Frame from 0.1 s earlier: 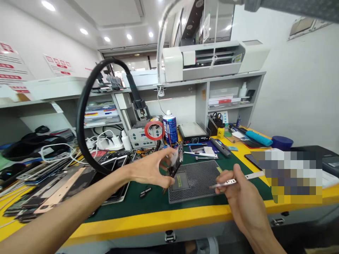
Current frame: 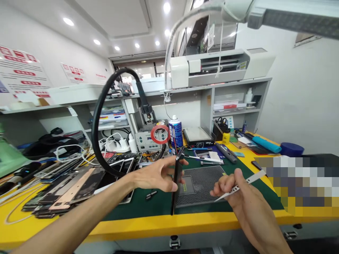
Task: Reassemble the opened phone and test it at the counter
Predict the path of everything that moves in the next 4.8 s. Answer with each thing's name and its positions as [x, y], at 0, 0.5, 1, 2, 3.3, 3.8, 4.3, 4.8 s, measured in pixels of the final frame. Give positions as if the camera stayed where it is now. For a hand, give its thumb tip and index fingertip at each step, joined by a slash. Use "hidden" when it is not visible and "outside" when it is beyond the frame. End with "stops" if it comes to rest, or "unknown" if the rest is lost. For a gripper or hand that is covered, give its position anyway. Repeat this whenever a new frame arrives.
opened smartphone: [177, 175] [180, 203] [184, 210] [174, 220] [178, 217] [176, 204] [174, 201] [172, 192]
metal tweezers: [241, 186] [215, 186] [215, 187] [202, 165] [200, 176] [185, 164] [181, 169] [178, 177]
left hand: [178, 190]/[188, 166] [166, 229]/[194, 189] [186, 218]/[189, 192] [175, 233]/[172, 214] [185, 223]/[184, 208] [179, 206]/[182, 194] [169, 188]/[174, 197] [170, 175]/[175, 180]
right hand: [233, 170]/[227, 192] [181, 193]/[187, 172] [183, 185]/[180, 167] [176, 177]/[172, 167] [180, 194]/[173, 168] [173, 184]/[168, 159] [170, 190]/[164, 164] [169, 196]/[159, 179]

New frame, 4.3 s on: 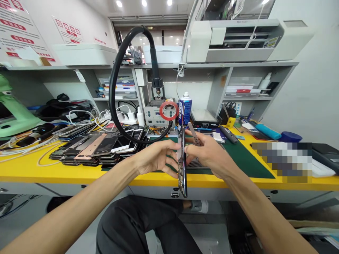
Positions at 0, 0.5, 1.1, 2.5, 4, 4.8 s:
opened smartphone: [183, 161] [181, 155] [177, 148] [183, 144] [190, 159] [198, 132]
metal tweezers: [194, 135] [190, 140] [190, 152] hidden [207, 157] [208, 135]
left hand: [184, 147]/[186, 155] [185, 138]/[186, 146] [179, 131]/[180, 138] [190, 161]/[184, 139] [178, 154]/[193, 157] [188, 141]/[184, 128]
right hand: [184, 149]/[178, 131] [183, 153]/[174, 141] [184, 167]/[171, 145] [191, 166]/[179, 146] [198, 162]/[191, 165] [199, 143]/[195, 134]

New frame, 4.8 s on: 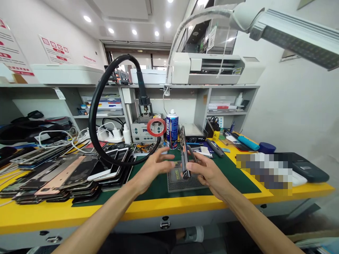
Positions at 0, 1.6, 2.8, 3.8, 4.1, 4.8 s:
opened smartphone: [184, 152] [172, 146] [174, 145] [175, 147] [176, 149] [180, 152]
metal tweezers: [193, 157] [218, 163] [224, 164] stops
left hand: [176, 162]/[171, 147] [180, 159]/[171, 144] [181, 159]/[174, 144] [182, 163]/[174, 144] [182, 165]/[176, 144] [183, 173]/[178, 148]
right hand: [186, 164]/[183, 152] [216, 161]/[216, 159] [179, 159]/[175, 146] [179, 154]/[175, 144] [180, 151]/[177, 141] [183, 138]/[179, 130]

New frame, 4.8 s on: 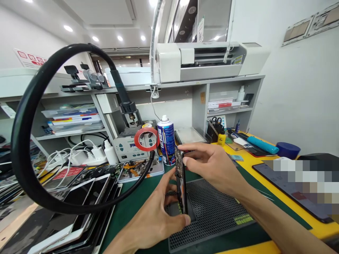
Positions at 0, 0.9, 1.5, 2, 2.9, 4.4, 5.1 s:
left hand: [189, 219]/[177, 169] [189, 220]/[178, 169] [190, 221]/[178, 170] [189, 221]/[179, 170] [190, 224]/[181, 170] [188, 225]/[180, 172] [184, 203]/[178, 171]
right hand: [183, 160]/[175, 148] [185, 167]/[179, 148] [184, 173]/[180, 150] [184, 178]/[181, 156] [184, 185]/[180, 163] [183, 208]/[179, 180] [185, 220]/[175, 186]

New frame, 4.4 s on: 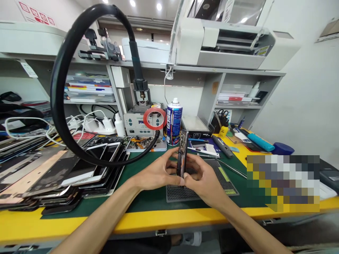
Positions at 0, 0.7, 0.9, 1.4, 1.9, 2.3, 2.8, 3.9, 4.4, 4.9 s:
opened smartphone: [182, 155] [180, 156] [180, 157] [181, 155] [180, 155] [180, 156] [179, 155] [182, 159] [179, 157] [177, 142]
left hand: [186, 184]/[183, 149] [185, 170]/[180, 148] [185, 174]/[180, 148] [185, 183]/[180, 146] [185, 181]/[184, 148] [182, 187]/[184, 150] [186, 192]/[183, 148] [187, 193]/[181, 147] [185, 192]/[186, 149] [187, 169]/[174, 138]
right hand: [182, 175]/[181, 155] [182, 183]/[177, 159] [182, 185]/[177, 159] [181, 186]/[176, 157] [181, 184]/[176, 155] [182, 184]/[176, 156] [183, 180]/[175, 156] [186, 158]/[186, 124] [182, 166]/[181, 136] [180, 161]/[173, 144]

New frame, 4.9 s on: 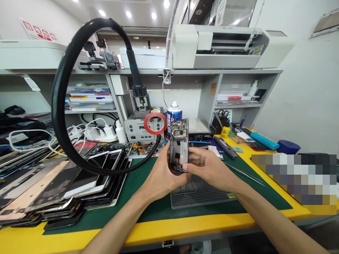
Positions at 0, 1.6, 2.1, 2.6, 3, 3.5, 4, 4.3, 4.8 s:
opened smartphone: [179, 146] [160, 158] [157, 158] [154, 157] [154, 156] [154, 156] [154, 159] [153, 159] [143, 156]
metal tweezers: [244, 174] [233, 167] [229, 165] [221, 170] [198, 153] [185, 174] [183, 179] [182, 180] [177, 176]
left hand: [190, 174]/[176, 142] [145, 139]/[170, 143] [141, 139]/[167, 144] [140, 138]/[166, 143] [138, 137]/[167, 144] [139, 140]/[165, 148] [139, 140]/[165, 146] [137, 139]/[165, 146] [126, 142]/[151, 140]
right hand: [183, 165]/[175, 148] [250, 175]/[251, 180] [218, 153]/[221, 159] [208, 165]/[219, 168] [180, 158]/[185, 158] [177, 178]/[172, 178] [180, 182]/[169, 179] [179, 182]/[167, 181] [176, 178]/[167, 172]

